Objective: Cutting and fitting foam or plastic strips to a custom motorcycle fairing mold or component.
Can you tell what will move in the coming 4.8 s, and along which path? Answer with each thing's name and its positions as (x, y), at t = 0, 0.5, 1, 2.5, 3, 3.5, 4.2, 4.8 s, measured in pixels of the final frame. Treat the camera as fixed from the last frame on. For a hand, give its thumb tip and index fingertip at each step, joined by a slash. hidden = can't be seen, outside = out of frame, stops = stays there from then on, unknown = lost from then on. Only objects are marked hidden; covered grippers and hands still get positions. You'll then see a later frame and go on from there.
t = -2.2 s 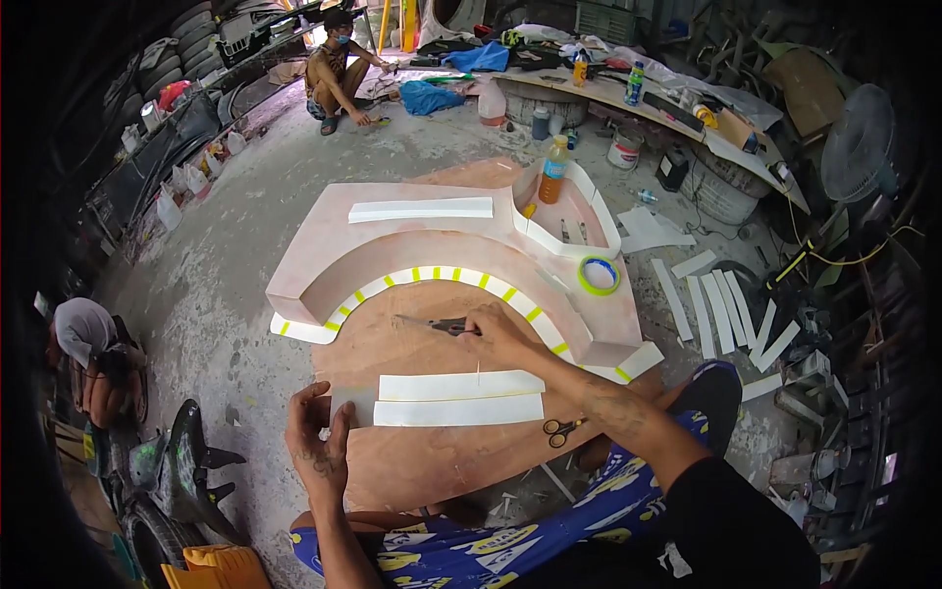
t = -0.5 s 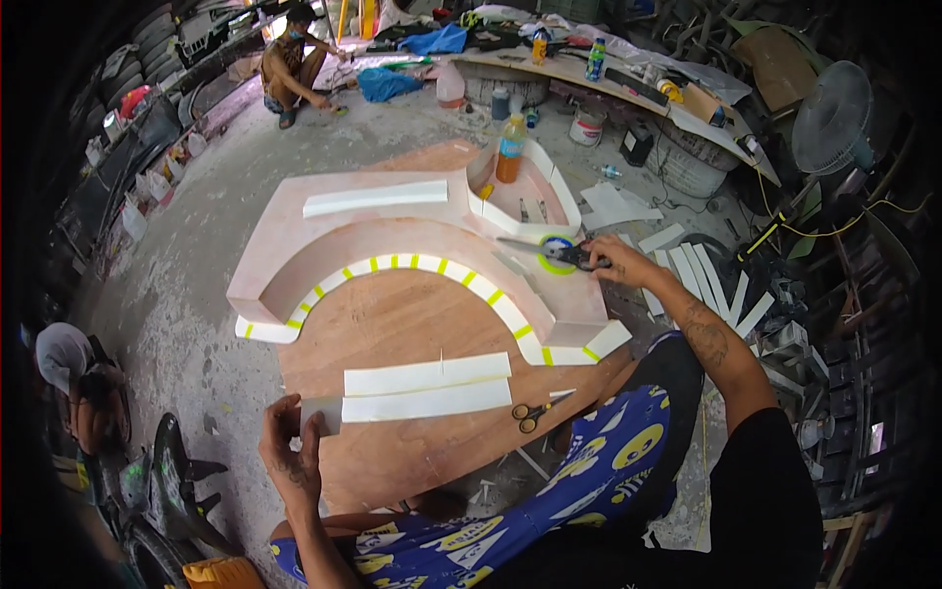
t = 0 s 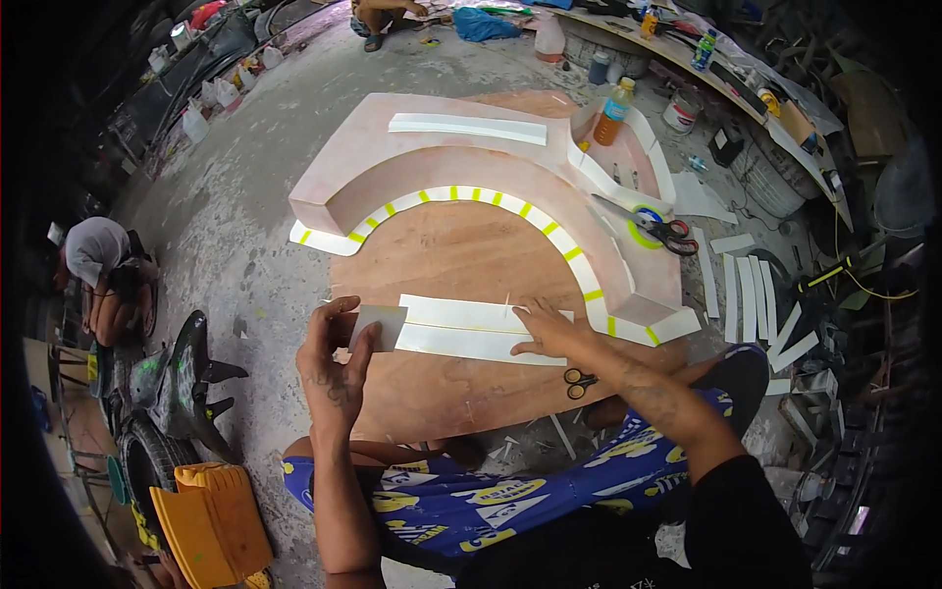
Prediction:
small white square piece: (380, 327) (356, 330) (359, 337) (369, 343) (362, 338) (457, 352) (512, 395) (506, 403)
pair of long white strips: (474, 330) (425, 327) (387, 317) (387, 317) (387, 317) (387, 317) (419, 336) (366, 143)
left hand: (372, 330)/(355, 303) (351, 332)/(332, 308) (351, 344)/(331, 321) (365, 351)/(341, 322) (358, 345)/(336, 319) (447, 350)/(421, 315) (339, 325)/(325, 316) (267, 111)/(264, 96)
right hand: (517, 352)/(515, 315) (449, 353)/(460, 300) (524, 204)/(537, 171) (521, 399)/(505, 398) (535, 404)/(516, 413) (504, 372)/(487, 353) (520, 398)/(509, 389) (514, 405)/(505, 398)

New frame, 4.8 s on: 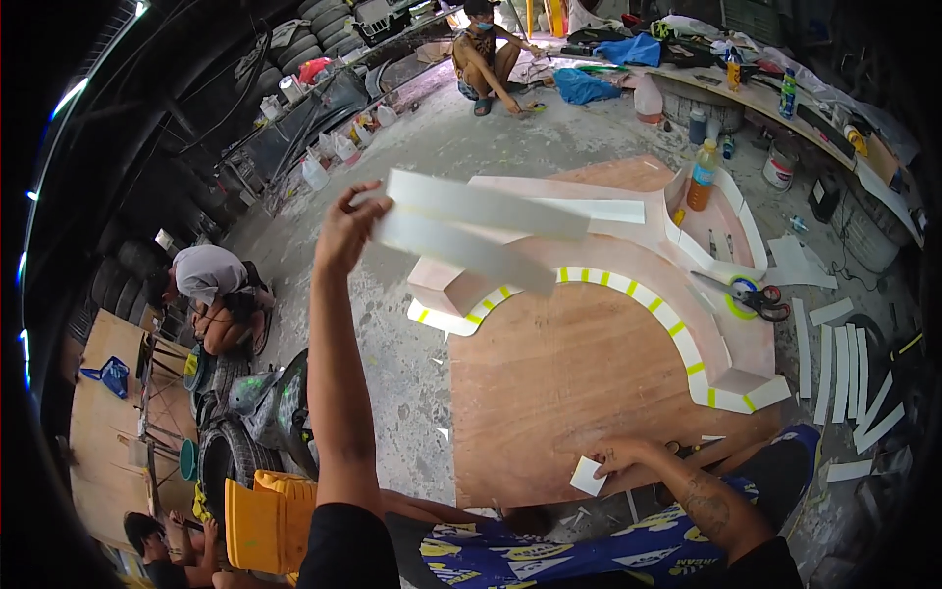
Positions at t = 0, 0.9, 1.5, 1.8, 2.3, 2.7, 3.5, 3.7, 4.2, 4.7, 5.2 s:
small white square piece: (589, 476) (598, 477) (679, 382) (809, 315) (782, 337) (794, 364) (828, 354) (728, 379) (660, 393) (662, 364) (676, 355)
pair of long white strips: (478, 228) (444, 313) stops
pink arched fairing mold: (601, 239) (601, 239) (612, 247) (615, 243) (615, 247) (620, 275) (627, 307) stops
left hand: (383, 199)/(379, 183) (391, 271)/(388, 282) (397, 299)/(388, 293) (397, 292)/(382, 290) (384, 296)/(380, 295) (373, 330)/(381, 335) (359, 354)/(350, 346) (546, 355)/(539, 328) (648, 401)/(637, 356) (642, 342)/(648, 317) (656, 346)/(676, 328)
right hand: (596, 479)/(589, 471) (605, 479)/(598, 472) (704, 393)/(703, 366) (816, 316)/(807, 312) (790, 332)/(781, 326) (803, 361)/(793, 354) (835, 355)/(828, 345) (736, 390)/(728, 380) (665, 400)/(658, 388) (661, 368)/(666, 357) (675, 361)/(683, 352)

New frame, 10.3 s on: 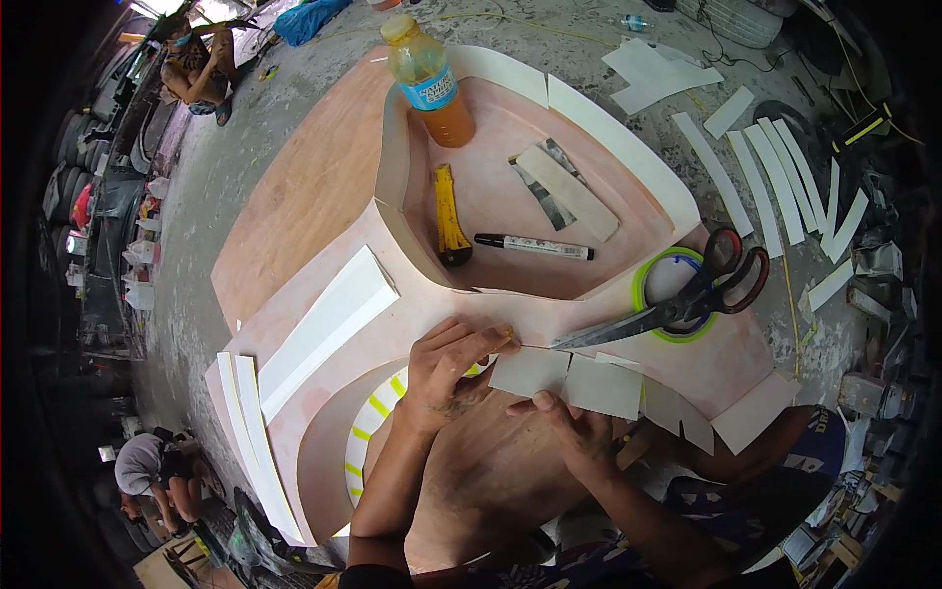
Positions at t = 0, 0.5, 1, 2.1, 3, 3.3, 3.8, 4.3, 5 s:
left hand: (499, 355)/(499, 335) (505, 349)/(506, 318) (503, 347)/(507, 309) (506, 345)/(504, 319) (504, 351)/(500, 331) (501, 352)/(499, 321) (502, 348)/(501, 317) (500, 377)/(524, 338) (526, 389)/(555, 349)
right hand: (532, 398)/(538, 367) (532, 480)/(539, 447) (579, 381)/(577, 351) (587, 373)/(583, 357) (589, 407)/(585, 355) (584, 423)/(589, 377) (571, 376)/(562, 352) (584, 392)/(593, 363) (579, 391)/(586, 374)

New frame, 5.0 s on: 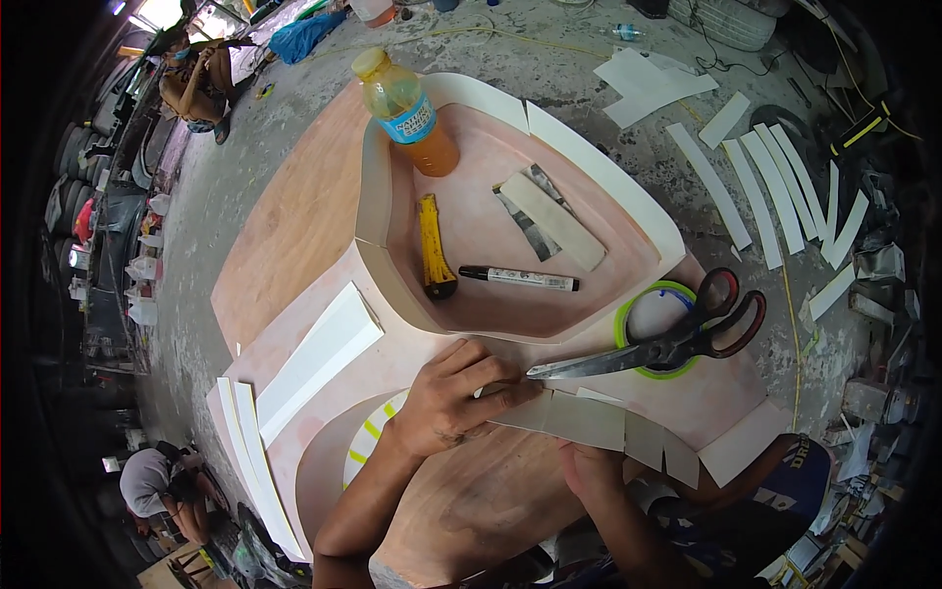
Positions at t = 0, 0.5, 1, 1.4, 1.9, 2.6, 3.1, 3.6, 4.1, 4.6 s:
small white square piece: (525, 414) (527, 414) (524, 413) (518, 404) (519, 402) (523, 392) (523, 395) (524, 392) (514, 378) (522, 360)
left hand: (509, 424)/(536, 387) (509, 421)/(538, 385) (507, 418)/(533, 384) (479, 403)/(492, 381) (480, 401)/(494, 381) (514, 403)/(493, 360) (521, 404)/(499, 354) (520, 396)/(489, 349) (514, 383)/(489, 336) (500, 368)/(492, 326)
right hand: (568, 419)/(574, 401) (569, 418)/(570, 403) (564, 420)/(568, 405) (565, 420)/(561, 406) (552, 416)/(550, 403) (557, 412)/(550, 393) (557, 418)/(554, 400) (560, 413)/(556, 399) (535, 406)/(533, 394) (550, 443)/(538, 398)

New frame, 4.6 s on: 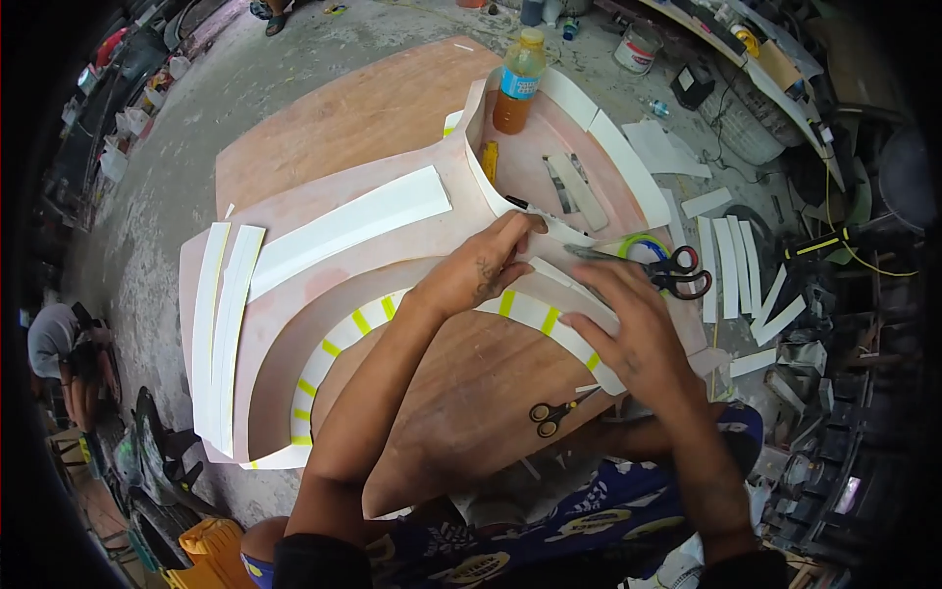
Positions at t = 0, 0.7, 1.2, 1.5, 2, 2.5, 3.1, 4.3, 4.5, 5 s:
small white square piece: (548, 268) (543, 288) (542, 290) (539, 287) (550, 279) (552, 281) (547, 282) (554, 268) stops
left hand: (525, 273)/(538, 234) (527, 277)/(531, 281) (530, 275)/(532, 282) (529, 272)/(532, 281) (532, 277)/(533, 281) (545, 281)/(544, 285) (534, 277)/(532, 284) (559, 269)/(542, 284) (559, 272)/(542, 287) (573, 277)/(558, 290)
right hand: (576, 314)/(581, 272) (558, 313)/(545, 271) (561, 318)/(544, 268) (559, 316)/(540, 264) (569, 325)/(563, 264) (561, 327)/(562, 274) (566, 330)/(559, 275) (591, 290)/(571, 259) stops

